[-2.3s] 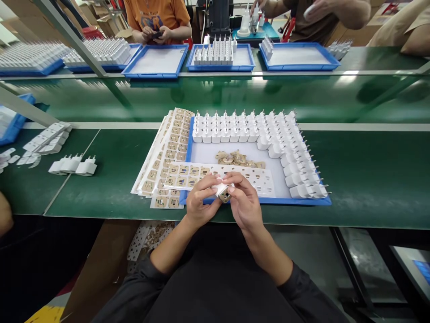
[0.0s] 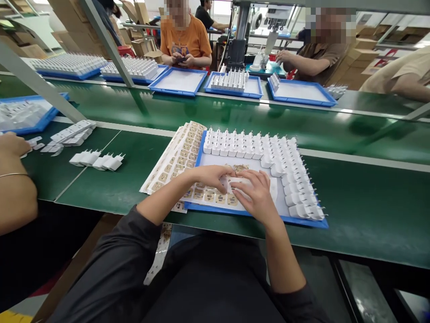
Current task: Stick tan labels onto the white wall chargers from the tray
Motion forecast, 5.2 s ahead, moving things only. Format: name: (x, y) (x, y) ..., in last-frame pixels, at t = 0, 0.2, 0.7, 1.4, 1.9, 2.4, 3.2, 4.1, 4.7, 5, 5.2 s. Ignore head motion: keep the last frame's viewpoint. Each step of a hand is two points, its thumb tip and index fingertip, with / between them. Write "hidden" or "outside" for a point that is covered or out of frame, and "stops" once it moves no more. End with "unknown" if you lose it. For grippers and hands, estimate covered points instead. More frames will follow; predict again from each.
white wall charger: (265, 161) (265, 161) (265, 161) (277, 169) (259, 178) (235, 196) (226, 194) (230, 197) (228, 196) stops
white sheet of tan labels: (228, 192) (228, 193) (229, 194) (222, 186) stops
tan label: hidden (229, 193) (242, 202) (253, 198) (261, 197) (240, 208) (231, 202) (233, 199) (229, 198) (225, 194) (226, 198)
left hand: (226, 193)/(235, 181) (226, 194)/(233, 183) (223, 191)/(232, 184) (269, 167)/(276, 160) (257, 185)/(255, 165) (235, 203)/(229, 191) (231, 206)/(229, 189) (228, 206)/(228, 191) (226, 206)/(227, 192) (224, 203)/(219, 191) (225, 205)/(219, 194)
right hand: (235, 189)/(231, 185) (232, 194)/(229, 194) (248, 197)/(246, 199) (261, 196)/(258, 197) (270, 195)/(268, 194) (247, 201)/(246, 203) (238, 196)/(238, 197) (241, 193)/(241, 194) (233, 192)/(237, 194) (227, 199)/(229, 187) (232, 195)/(229, 190)

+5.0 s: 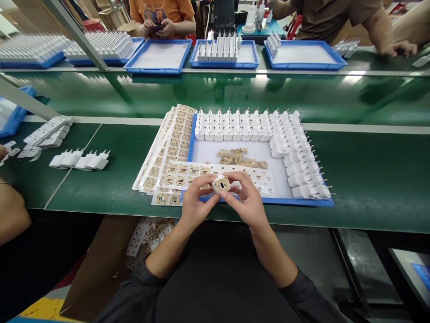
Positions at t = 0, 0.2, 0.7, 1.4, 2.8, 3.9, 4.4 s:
white wall charger: (220, 184) (221, 186) (222, 186) (217, 183) (103, 161) stops
white sheet of tan labels: (218, 175) (218, 175) (218, 175) (218, 175) (216, 179) (227, 178) (221, 173)
tan label: (221, 185) (223, 189) (225, 192) (231, 188) hidden hidden hidden
left hand: (221, 194)/(215, 181) (223, 196)/(215, 185) (223, 194)/(218, 192) (217, 192)/(209, 178) (183, 169)/(183, 154) (214, 182)/(218, 171) (212, 189)/(219, 178)
right hand: (223, 190)/(225, 176) (229, 185)/(225, 180) (229, 185)/(227, 183) (240, 186)/(239, 187) (234, 168)/(228, 167) (223, 188)/(221, 191) (216, 190)/(218, 184)

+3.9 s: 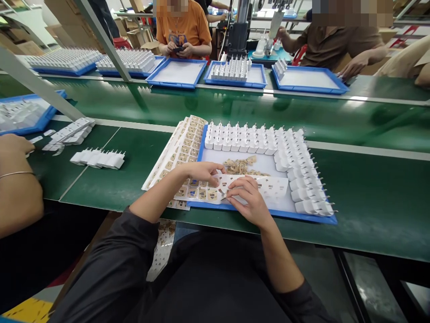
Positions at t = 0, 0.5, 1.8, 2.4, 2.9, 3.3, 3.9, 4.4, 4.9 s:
white wall charger: (279, 166) (279, 166) (279, 166) (279, 166) (279, 166) (286, 165) (275, 169) (241, 189) (230, 189)
tan label: hidden hidden hidden (237, 182) (249, 192) (252, 195) (257, 197) (249, 208) (240, 223)
left hand: (220, 189)/(224, 179) (219, 196)/(226, 186) (218, 194)/(223, 189) (234, 182)/(237, 181) (240, 182)/(240, 180) (279, 168)/(294, 153) (279, 176)/(275, 155) (240, 194)/(241, 184) (235, 200)/(230, 183)
right hand: (229, 196)/(227, 198) (222, 197)/(224, 192) (238, 179)/(235, 182) (238, 188)/(234, 183) (258, 191)/(255, 193) (260, 196)/(256, 197) (265, 199)/(263, 198) (257, 203)/(254, 203) (246, 214)/(245, 214)

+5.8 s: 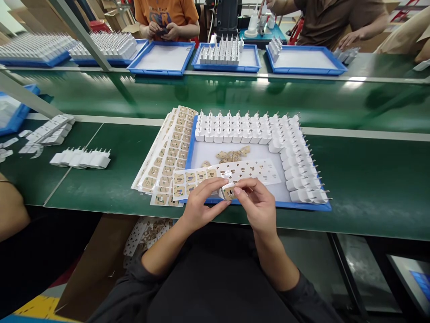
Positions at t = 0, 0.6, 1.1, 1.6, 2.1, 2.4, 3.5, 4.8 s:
white wall charger: (226, 190) (225, 190) (223, 188) (225, 187) (226, 191) (211, 183) (109, 163) (107, 162)
white sheet of tan labels: (226, 176) (226, 176) (226, 176) (226, 176) (226, 176) (226, 176) (223, 179) (219, 186)
tan label: (228, 193) (227, 192) (224, 190) (227, 195) (227, 196) (236, 186) hidden hidden
left hand: (229, 200)/(230, 182) (227, 198)/(228, 183) (224, 197)/(219, 183) (228, 198)/(227, 190) (226, 201)/(224, 188) (212, 190)/(208, 176) (132, 162)/(125, 157) (208, 174)/(209, 166)
right hand: (236, 188)/(236, 188) (230, 187)/(232, 186) (230, 189)/(229, 185) (230, 187)/(233, 186) (232, 190)/(229, 188) (241, 179)/(240, 178) (274, 179)/(268, 172) (214, 176)/(210, 177)

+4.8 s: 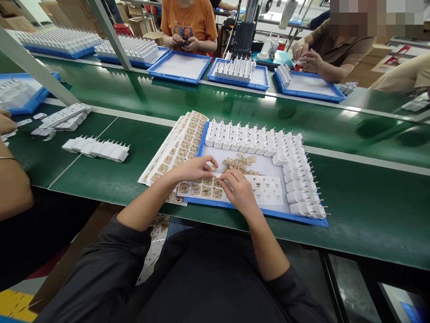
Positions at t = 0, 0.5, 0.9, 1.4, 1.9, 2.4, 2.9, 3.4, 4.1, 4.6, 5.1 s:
white wall charger: (210, 141) (210, 141) (210, 141) (212, 138) (211, 159) (219, 191) (220, 188) (221, 194) (223, 195) (223, 194) (222, 192)
tan label: hidden (218, 177) (224, 186) (231, 178) (232, 181) (224, 208) (227, 216) (226, 204) (226, 197) (225, 197) (223, 194)
left hand: (216, 177)/(216, 170) (218, 178)/(218, 170) (216, 176)/(217, 170) (211, 145)/(212, 133) (213, 164)/(208, 153) (225, 202)/(222, 181) (227, 199)/(220, 184) (226, 204)/(225, 185) (228, 206)/(228, 185) (227, 205)/(228, 186) (224, 203)/(223, 186)
right hand: (221, 180)/(217, 180) (219, 179)/(215, 179) (229, 184)/(226, 186) (237, 181)/(234, 183) (239, 181)/(236, 181) (230, 202)/(231, 202) (232, 207)/(233, 206) (233, 196)/(235, 195) (234, 191)/(236, 191) (229, 191)/(233, 190) (223, 193)/(230, 184)

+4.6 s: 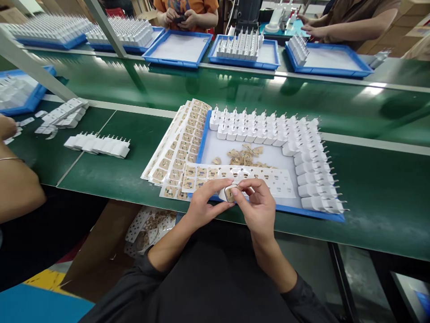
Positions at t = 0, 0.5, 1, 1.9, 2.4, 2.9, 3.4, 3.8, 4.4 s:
white wall charger: (228, 192) (226, 189) (227, 189) (225, 191) (207, 181) (136, 152) (117, 145) stops
white wall charger: (214, 124) (214, 124) (214, 124) (214, 124) (214, 124) (214, 124) (214, 124) (212, 121) (209, 141)
tan label: (230, 194) (228, 191) (227, 195) (227, 196) (252, 169) hidden hidden hidden hidden
left hand: (233, 202)/(233, 183) (229, 200)/(228, 183) (229, 197)/(226, 192) (232, 201)/(227, 190) (214, 188)/(207, 170) (141, 157)/(135, 151) (127, 148)/(121, 141) (210, 127)/(211, 111) (211, 140)/(206, 130)
right hand: (234, 188)/(238, 187) (228, 190)/(235, 180) (227, 191)/(226, 187) (232, 190)/(227, 183) (258, 164)/(258, 157) (252, 161)/(249, 156) (251, 162)/(248, 158) (250, 163)/(246, 160) (221, 184)/(217, 181)

